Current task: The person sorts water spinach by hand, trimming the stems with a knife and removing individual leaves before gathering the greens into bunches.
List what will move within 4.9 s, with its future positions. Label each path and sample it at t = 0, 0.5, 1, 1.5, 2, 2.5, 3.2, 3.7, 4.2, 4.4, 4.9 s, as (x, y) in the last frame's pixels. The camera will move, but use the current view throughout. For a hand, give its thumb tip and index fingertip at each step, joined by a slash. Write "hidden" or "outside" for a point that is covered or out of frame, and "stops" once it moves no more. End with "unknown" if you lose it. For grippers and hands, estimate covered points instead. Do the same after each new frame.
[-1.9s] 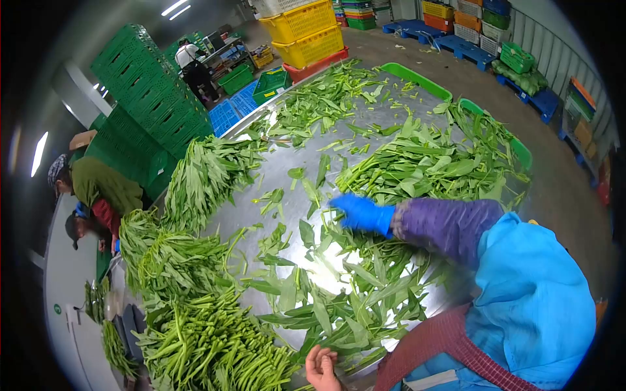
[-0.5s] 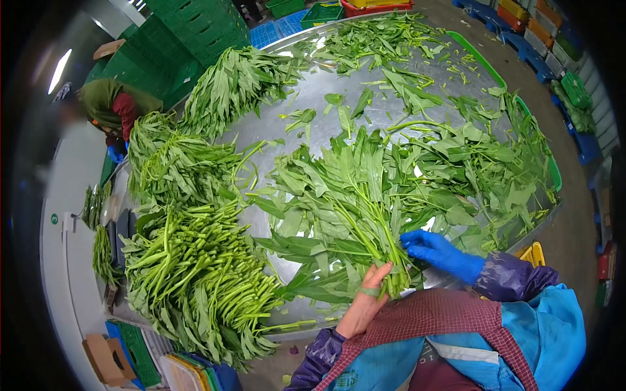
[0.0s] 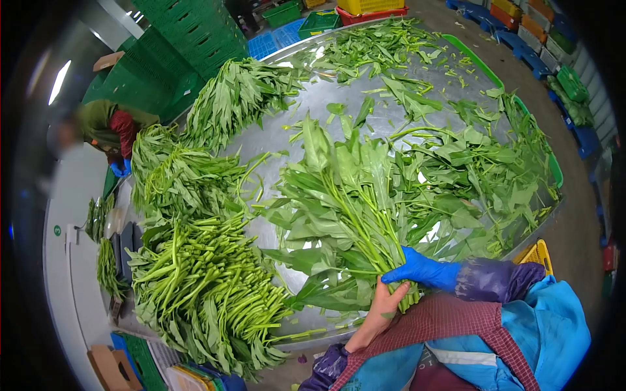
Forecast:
bunch of water spinach: (357, 215) (340, 227) (359, 249) (366, 254) (412, 268) (416, 271) (344, 238) (355, 246) (368, 259) (344, 258) (297, 259)
curved knife with wooden handle: hidden hidden hidden hidden hidden (500, 199) (463, 200) (439, 201) (435, 207) (437, 209) (441, 212)
single water spinach stalk: (419, 132) (419, 132) (419, 132) (381, 134) (430, 230) hidden hidden hidden hidden hidden hidden
pile of loose leaves and trimmings: (435, 195) (435, 195) (435, 195) (435, 195) (435, 195) (435, 195) (435, 195) (435, 195) (435, 195) (435, 195) (426, 165)
left hand: (406, 282)/(396, 267) (383, 292)/(386, 264) (360, 263)/(350, 225) (376, 266)/(359, 238) (417, 269)/(418, 242) (446, 310)/(446, 291) (389, 250)/(374, 225) (377, 235)/(374, 227) (391, 249)/(386, 236) (361, 243)/(354, 236) (316, 236)/(299, 214)
right hand: (384, 278)/(377, 251) (394, 282)/(379, 262) (385, 153)/(378, 141) (408, 125)/(402, 108) (455, 235)/(455, 221) (466, 255)/(463, 242) (474, 215)/(470, 206) (448, 225)/(447, 206) (437, 223)/(437, 214) (438, 258)/(433, 247) (413, 203)/(417, 209)

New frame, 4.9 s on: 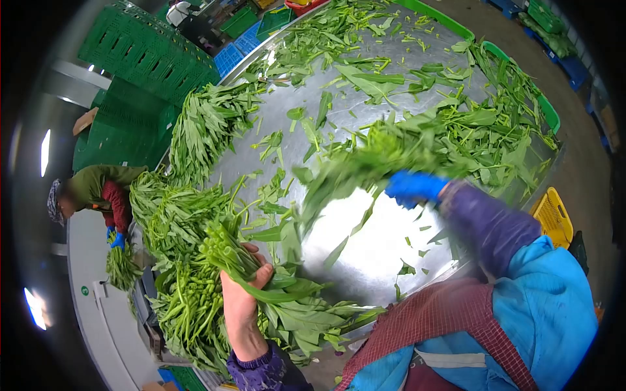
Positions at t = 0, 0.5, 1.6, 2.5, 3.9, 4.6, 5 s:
bunch of water spinach: (266, 285) (302, 260) (339, 229) (306, 235) (317, 242) (313, 250) (319, 248)
curved knife with wooden handle: (413, 204) (418, 207) (394, 269) stops
left hand: (271, 267)/(254, 249) (300, 230)/(290, 215) (351, 259)/(312, 225) (296, 278)/(280, 241) (316, 287)/(284, 257) (315, 292)/(283, 261) (320, 290)/(279, 259)
right hand: (390, 194)/(395, 199) (426, 205)/(425, 188) (382, 186)/(376, 196) (373, 196)/(360, 177) (334, 228)/(333, 219) (372, 132)/(366, 132) (344, 206)/(331, 191)

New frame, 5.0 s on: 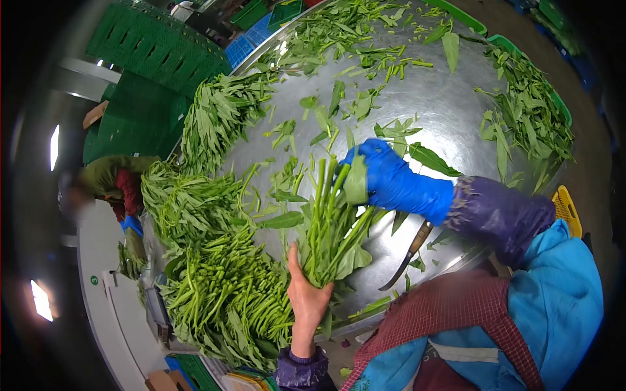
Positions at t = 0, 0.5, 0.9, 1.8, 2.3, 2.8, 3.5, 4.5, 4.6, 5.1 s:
bunch of water spinach: (331, 235) (331, 239) (337, 233) (329, 241) (343, 246) (352, 249) (306, 267) (337, 273) (350, 286) (331, 279)
left hand: (330, 278)/(289, 245) (332, 284)/(289, 253) (339, 280)/(293, 245) (330, 287)/(290, 255) (317, 283)/(313, 255) (327, 292)/(314, 255) (322, 314)/(322, 297) (317, 313)/(303, 278) (311, 311)/(316, 278) (294, 280)/(310, 250)
right hand: (356, 192)/(343, 177) (364, 188)/(364, 189) (364, 211)/(373, 217) (352, 213)/(346, 200) (369, 227)/(362, 229) (401, 174)/(390, 174) (359, 238)/(342, 203) (393, 129)/(368, 89) (359, 160)/(332, 126) (393, 284)/(381, 285)

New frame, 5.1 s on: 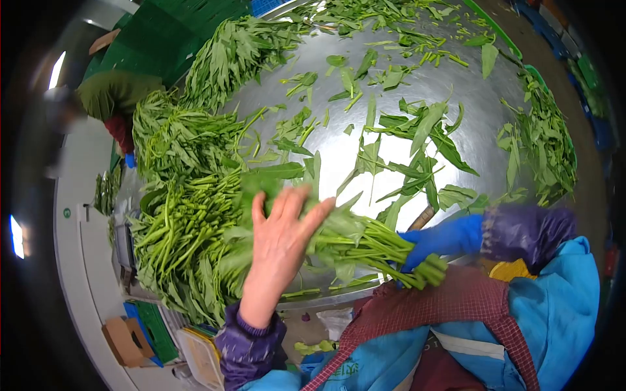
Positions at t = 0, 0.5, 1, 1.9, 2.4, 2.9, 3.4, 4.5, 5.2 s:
bunch of water spinach: (333, 239) (356, 208) (363, 201) (361, 204) (356, 207) (359, 205) (369, 204) (362, 205) (367, 202)
left hand: (294, 231)/(323, 199) (379, 263)/(387, 257) (367, 244)/(375, 232) (384, 246)/(398, 238) (393, 250)/(401, 239) (387, 247)/(399, 236) (399, 250)/(401, 240) (399, 251)/(404, 245) (385, 242)/(400, 240)
right hand: (401, 257)/(383, 257) (395, 254)/(385, 257) (401, 227)/(385, 249) (394, 237)/(391, 270) (385, 238)/(389, 223) (391, 216)/(387, 213) (402, 297)/(395, 289) (379, 227)/(390, 219) (401, 216)/(400, 222)

